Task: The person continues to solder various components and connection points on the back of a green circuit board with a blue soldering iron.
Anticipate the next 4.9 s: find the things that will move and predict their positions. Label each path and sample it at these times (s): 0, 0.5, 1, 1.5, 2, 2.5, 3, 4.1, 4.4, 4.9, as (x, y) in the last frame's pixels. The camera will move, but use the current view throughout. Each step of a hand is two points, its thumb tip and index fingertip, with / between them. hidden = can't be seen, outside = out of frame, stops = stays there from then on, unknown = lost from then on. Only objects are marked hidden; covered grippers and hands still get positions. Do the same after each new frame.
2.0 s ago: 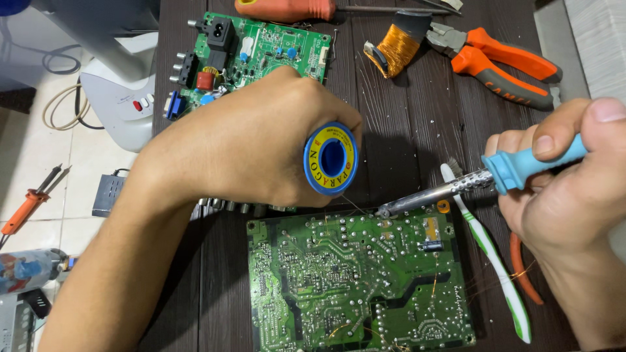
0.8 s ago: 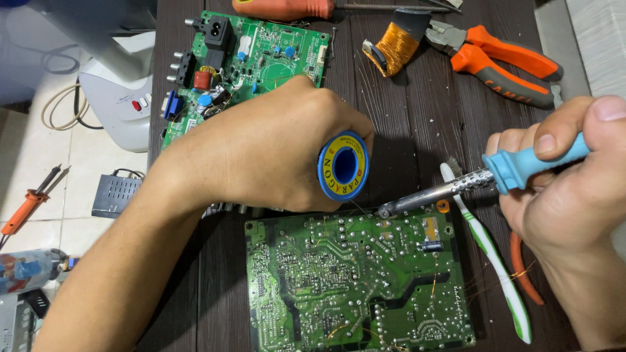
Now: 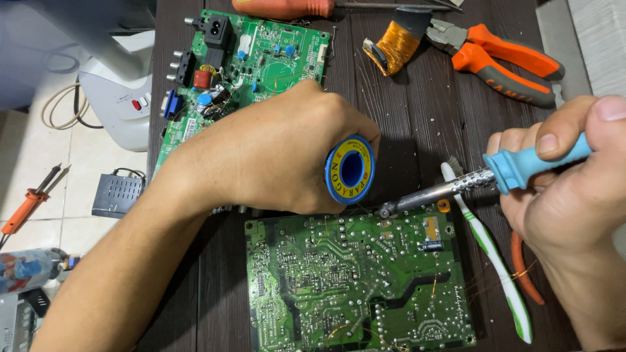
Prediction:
blue soldering iron: (505, 171) (508, 169) (509, 168) (506, 170) (505, 170) (506, 170) (505, 170) (509, 169) (518, 166) (507, 168)
blue solder spool with yellow label: (350, 170) (349, 170) (351, 172) (351, 172) (355, 174) (360, 178) (363, 181) (346, 161) stops
left hand: (333, 194)/(341, 175) (332, 192)/(344, 176) (335, 195)/(345, 178) (333, 196)/(347, 176) (338, 196)/(352, 178) (340, 198)/(355, 182) (345, 202)/(361, 185) (337, 185)/(343, 167) stops
right hand: (602, 103)/(554, 155) (609, 102)/(558, 152) (611, 100)/(557, 151) (605, 101)/(555, 153) (603, 102)/(553, 154) (604, 101)/(554, 153) (603, 102)/(554, 153) (611, 102)/(560, 152) (617, 100)/(570, 151) (605, 100)/(559, 150)

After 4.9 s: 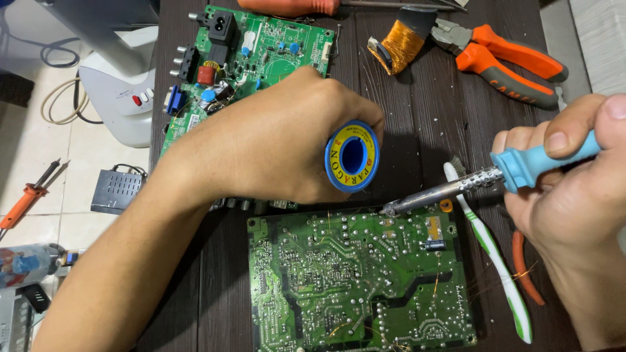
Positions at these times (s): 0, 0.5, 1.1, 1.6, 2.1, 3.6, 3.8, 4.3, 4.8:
right hand: (612, 102)/(564, 152) (610, 102)/(562, 151) (612, 100)/(565, 151) (607, 101)/(562, 151) (605, 103)/(563, 152) (605, 103)/(569, 153) (573, 124)/(572, 148) (605, 102)/(565, 151) (603, 101)/(567, 150)

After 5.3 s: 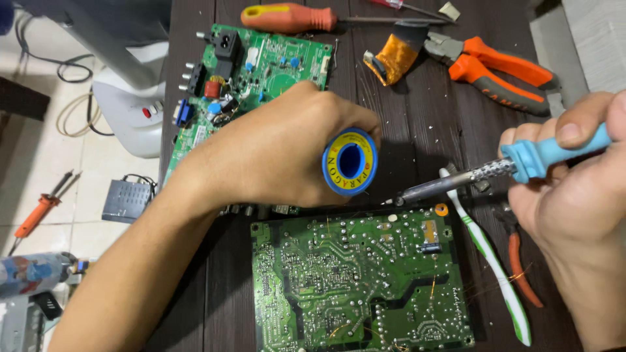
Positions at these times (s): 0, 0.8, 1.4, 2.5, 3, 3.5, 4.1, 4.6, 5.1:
blue soldering iron: (524, 160) (500, 170) (550, 135) (575, 116) (569, 119) (600, 47) (579, 66) (565, 73) (580, 141)
blue solder spool with yellow label: (350, 161) (351, 157) (351, 207) (272, 309) (297, 201) (425, 133) (384, 130) (371, 144) (322, 195)
left hand: (343, 186)/(351, 166) (348, 188)/(364, 164) (336, 237)/(363, 216) (250, 317)/(268, 296) (330, 242)/(326, 196) (462, 192)/(469, 96) (443, 172)/(408, 137) (396, 180)/(398, 149) (316, 218)/(310, 193)
right hand: (617, 99)/(574, 146) (586, 107)/(535, 151) outside/(602, 118) outside/(624, 102) outside (503, 146)/(602, 99) (473, 149)/(598, 120) (466, 156)/(512, 141) (615, 150)/(602, 132)

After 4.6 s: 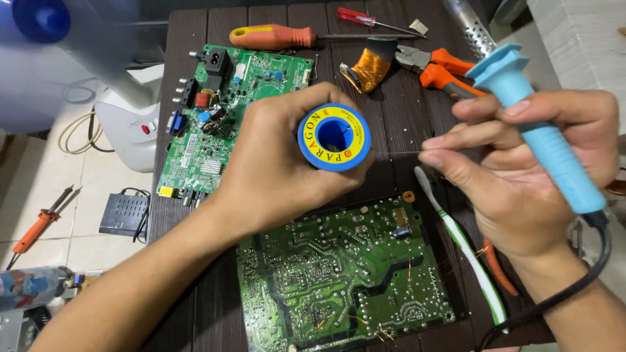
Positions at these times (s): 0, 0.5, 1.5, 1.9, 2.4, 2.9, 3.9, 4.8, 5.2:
blue soldering iron: (503, 73) (537, 136) (465, 187) (465, 187) (463, 188) (461, 188) stops
blue solder spool with yellow label: (335, 137) (296, 187) (302, 186) (301, 186) (301, 185) (300, 186) (310, 189) (322, 194) (325, 196)
left hand: (359, 169)/(357, 140) (292, 208)/(285, 185) (287, 208)/(286, 183) (288, 207)/(283, 181) (290, 208)/(283, 180) (287, 208)/(282, 179) (301, 209)/(297, 183) (305, 218)/(311, 185) (311, 220)/(314, 188)
right hand: (430, 151)/(466, 135) (567, 143)/(555, 127) (514, 168)/(498, 173) (514, 169)/(498, 173) (517, 179)/(498, 174) (518, 182)/(494, 176) (520, 185)/(494, 175) (513, 173)/(491, 177) (513, 174)/(492, 177)

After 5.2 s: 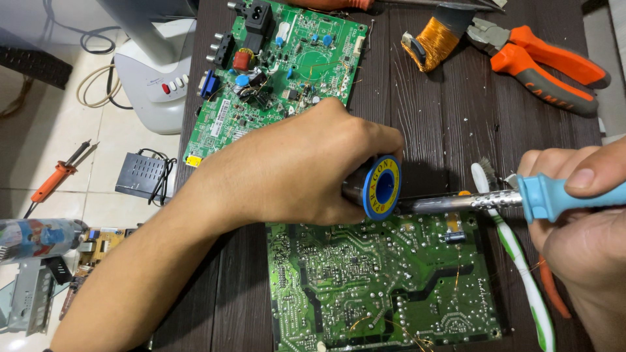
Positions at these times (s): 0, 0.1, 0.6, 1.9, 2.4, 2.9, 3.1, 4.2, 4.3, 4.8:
blue soldering iron: (537, 198) (536, 198) (536, 197) (538, 196) (541, 196) (544, 196) (548, 195) outside outside outside
blue solder spool with yellow label: (378, 188) (378, 188) (380, 189) (379, 181) (373, 117) (378, 81) (378, 75) (372, 70) (394, 79) (458, 88)
left hand: (358, 212)/(366, 178) (358, 212)/(368, 178) (361, 212)/(370, 180) (361, 202)/(366, 172) (354, 152)/(376, 103) (371, 115)/(393, 68) (375, 116)/(396, 53) (391, 117)/(361, 107) (420, 130)/(398, 116) (519, 123)/(495, 104)
right hand: outside/(581, 188) outside/(581, 188) outside/(581, 187) outside/(584, 186) outside/(587, 186) outside/(591, 186) (625, 179)/(593, 186) outside outside (540, 166)/outside

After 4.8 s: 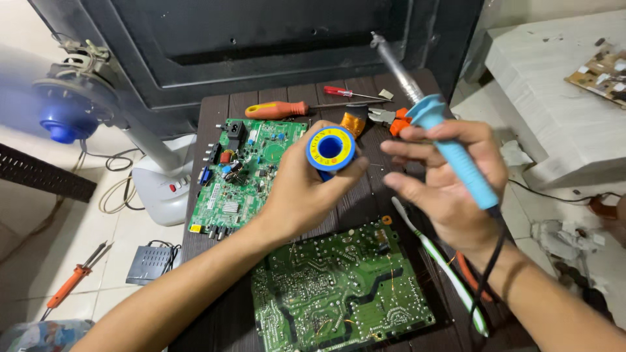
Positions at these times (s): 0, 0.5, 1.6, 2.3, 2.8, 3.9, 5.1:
blue soldering iron: (430, 115) (459, 111) (454, 121) (470, 176) (483, 225) (449, 234) (452, 236)
blue solder spool with yellow label: (331, 150) (339, 161) (310, 159) (304, 206) (311, 217) (308, 219) (319, 224)
left hand: (366, 161)/(351, 154) (356, 189)/(362, 168) (356, 169)/(338, 163) (284, 214)/(311, 196) (290, 225)/(313, 215) (290, 230)/(318, 217) (302, 229)/(324, 219)
right hand: (393, 182)/(436, 134) (408, 160)/(472, 135) (418, 171)/(428, 160) unknown

